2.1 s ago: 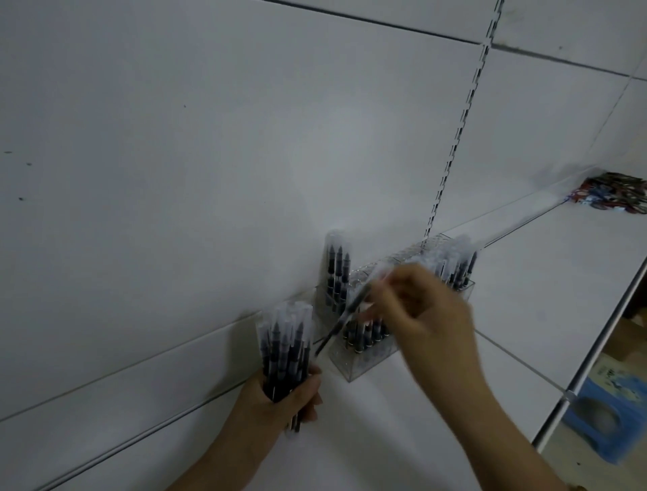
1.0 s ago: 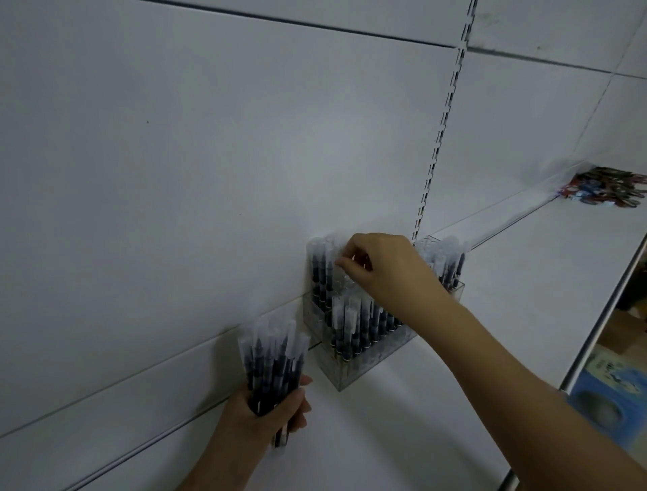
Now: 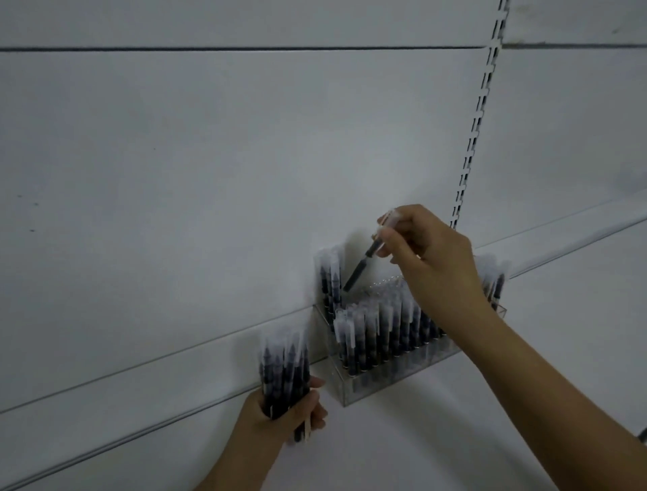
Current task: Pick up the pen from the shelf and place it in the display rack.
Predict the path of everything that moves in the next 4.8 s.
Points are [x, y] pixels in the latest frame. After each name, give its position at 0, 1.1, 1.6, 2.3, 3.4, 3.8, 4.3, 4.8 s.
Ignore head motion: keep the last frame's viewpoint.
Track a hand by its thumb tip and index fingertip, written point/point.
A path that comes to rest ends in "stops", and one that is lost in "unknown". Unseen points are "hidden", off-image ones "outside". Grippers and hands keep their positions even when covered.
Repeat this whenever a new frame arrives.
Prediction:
bundle of black pens: [284, 378] [287, 382] [295, 390] [290, 384] [308, 407] [316, 405] [326, 388] [334, 392]
black pen with clear cap: [370, 252] [344, 283] hidden hidden hidden hidden hidden hidden
black pen with clear cap: hidden hidden [323, 370] [360, 266] hidden hidden hidden hidden
black pen with clear cap: hidden hidden hidden hidden [329, 414] [394, 339] [378, 249] [356, 269]
left hand: [320, 396]/[318, 389] [315, 394]/[322, 393] [324, 412]/[329, 406] [317, 402]/[325, 398] [341, 430]/[346, 436] [348, 421]/[354, 424] [366, 382]/[363, 389] [368, 388]/[368, 394]
right hand: [383, 227]/[381, 230] [347, 267]/[354, 268] [328, 360]/[335, 371] [369, 246]/[370, 252] [330, 412]/[328, 412] [395, 338]/[398, 347] [374, 248]/[378, 252] [350, 270]/[361, 275]

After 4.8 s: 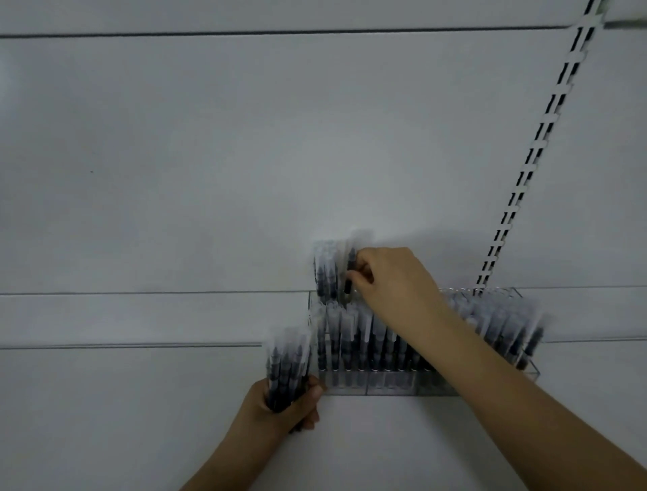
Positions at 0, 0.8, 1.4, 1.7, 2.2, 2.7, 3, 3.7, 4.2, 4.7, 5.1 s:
black pen with clear cap: hidden [307, 379] [385, 257] [351, 269] [336, 277] [336, 277] hidden hidden hidden hidden hidden
black pen with clear cap: hidden hidden hidden hidden hidden [320, 354] [369, 254] [349, 278] [341, 278] [341, 278] hidden
black pen with clear cap: hidden hidden hidden hidden hidden hidden hidden hidden hidden [330, 341] [378, 255]
left hand: [321, 386]/[321, 391] [320, 396]/[313, 423] [321, 389]/[321, 408] [314, 382]/[308, 405] [312, 382]/[307, 408] [319, 383]/[321, 401] [315, 385]/[318, 404] [306, 380]/[315, 405] [309, 379]/[320, 394] [310, 380]/[317, 402] [301, 375]/[300, 418]
right hand: [345, 268]/[358, 276] [306, 375]/[312, 369] [400, 246]/[399, 247] [354, 258]/[359, 261] [327, 315]/[341, 335] [335, 329]/[333, 339] [393, 228]/[387, 231] [352, 260]/[361, 275] [343, 286]/[357, 295] [360, 309]/[351, 309] [397, 225]/[392, 229]

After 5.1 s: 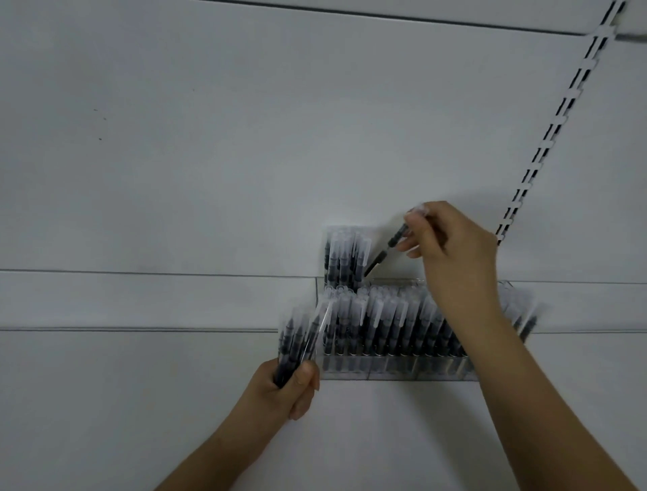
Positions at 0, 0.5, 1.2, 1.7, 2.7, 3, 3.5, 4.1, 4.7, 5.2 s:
bundle of black pens: [298, 347] [302, 345] [298, 352] [295, 350] [296, 353] [296, 354] [298, 355] [302, 359] [303, 359] [306, 363]
black pen with clear cap: [394, 241] [370, 256] [370, 260] [370, 260] hidden hidden hidden hidden hidden hidden
black pen with clear cap: hidden hidden [323, 340] [430, 224] [373, 261] stops
black pen with clear cap: hidden hidden hidden [320, 342] [324, 345] [325, 345] [326, 345] [330, 347] [330, 349] [333, 351]
left hand: [314, 357]/[312, 398] [312, 357]/[320, 389] [321, 359]/[332, 389] [318, 359]/[328, 389] [321, 364]/[328, 390] [322, 366]/[330, 390] [322, 368]/[330, 390] [326, 366]/[333, 392] [325, 367]/[334, 394] [328, 371]/[338, 392]
right hand: [414, 213]/[407, 217] [369, 227]/[381, 249] [324, 336]/[328, 321] [468, 196]/[463, 190] [381, 243]/[387, 258] [370, 250]/[384, 264] [377, 246]/[389, 262] [379, 240]/[387, 256] [372, 251]/[384, 268] [326, 352]/[340, 369]

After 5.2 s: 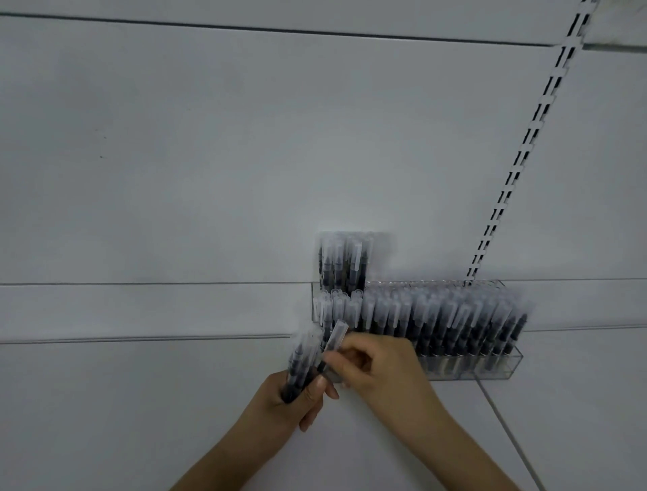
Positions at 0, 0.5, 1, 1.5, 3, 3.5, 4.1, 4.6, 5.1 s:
black pen with clear cap: [329, 353] [381, 250] [374, 259] [365, 266] hidden hidden hidden hidden hidden
black pen with clear cap: hidden hidden hidden hidden hidden [319, 355] [393, 251] [381, 264] [376, 265]
left hand: [324, 372]/[335, 394] [317, 367]/[331, 393] [316, 366]/[329, 395] [317, 367]/[330, 395] [324, 379]/[331, 399] [327, 379]/[333, 396] [325, 380]/[303, 407] [322, 375]/[309, 411] [323, 379]/[318, 411]
right hand: [321, 354]/[335, 370] [389, 231]/[387, 242] [372, 251]/[380, 262] [359, 267]/[372, 273] [380, 249]/[383, 262] [330, 335]/[326, 341] [415, 226]/[409, 232] [381, 252]/[389, 255] [324, 354]/[333, 365]

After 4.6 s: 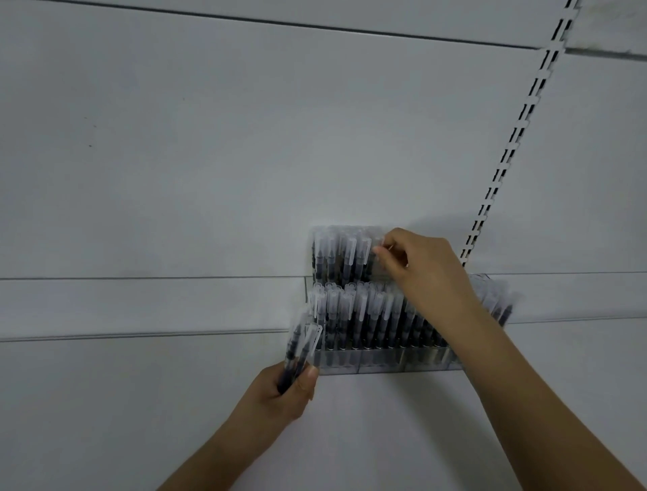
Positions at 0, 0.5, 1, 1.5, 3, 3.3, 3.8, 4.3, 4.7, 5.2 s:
black pen with clear cap: [305, 354] [316, 352] [422, 243] [387, 243] [374, 259] [374, 259] hidden hidden hidden hidden
black pen with clear cap: hidden hidden hidden hidden [426, 253] [407, 237] [381, 252] [381, 258] hidden hidden
black pen with clear cap: hidden hidden hidden hidden [307, 359] [305, 355] [303, 354] [306, 353] [408, 265] [391, 255]
left hand: [317, 366]/[304, 402] [318, 370]/[313, 402] [312, 360]/[316, 399] [312, 360]/[318, 398] [322, 367]/[322, 407] [320, 368]/[322, 406] [318, 364]/[322, 402] [320, 364]/[327, 407] [343, 397]/[350, 398] [361, 432]/[377, 400]
right hand: [374, 245]/[381, 249] [319, 345]/[328, 355] [448, 224]/[444, 229] [398, 225]/[399, 232] [462, 227]/[451, 232] [420, 219]/[418, 221] [380, 235]/[384, 243] [321, 334]/[324, 315] [418, 255]/[415, 248] [389, 246]/[393, 255]

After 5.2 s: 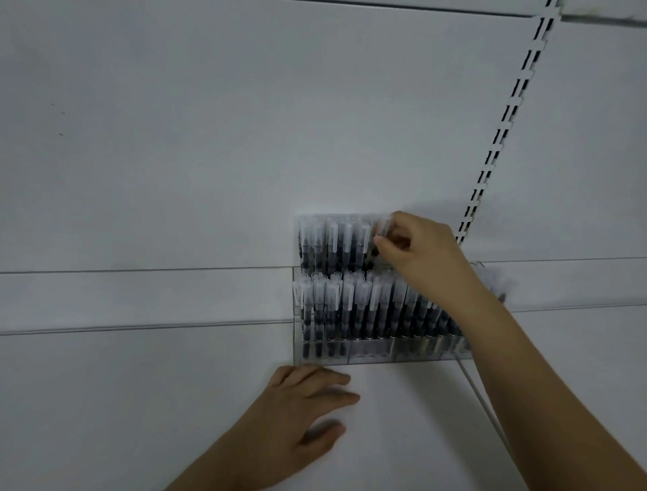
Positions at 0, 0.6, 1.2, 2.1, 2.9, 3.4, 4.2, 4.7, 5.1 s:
left hand: [347, 423]/[364, 391] [350, 424]/[364, 391] [259, 389]/[273, 368] outside outside outside outside outside outside
right hand: [377, 234]/[382, 243] [380, 252]/[380, 258] [167, 284]/[156, 261] outside outside outside outside outside outside

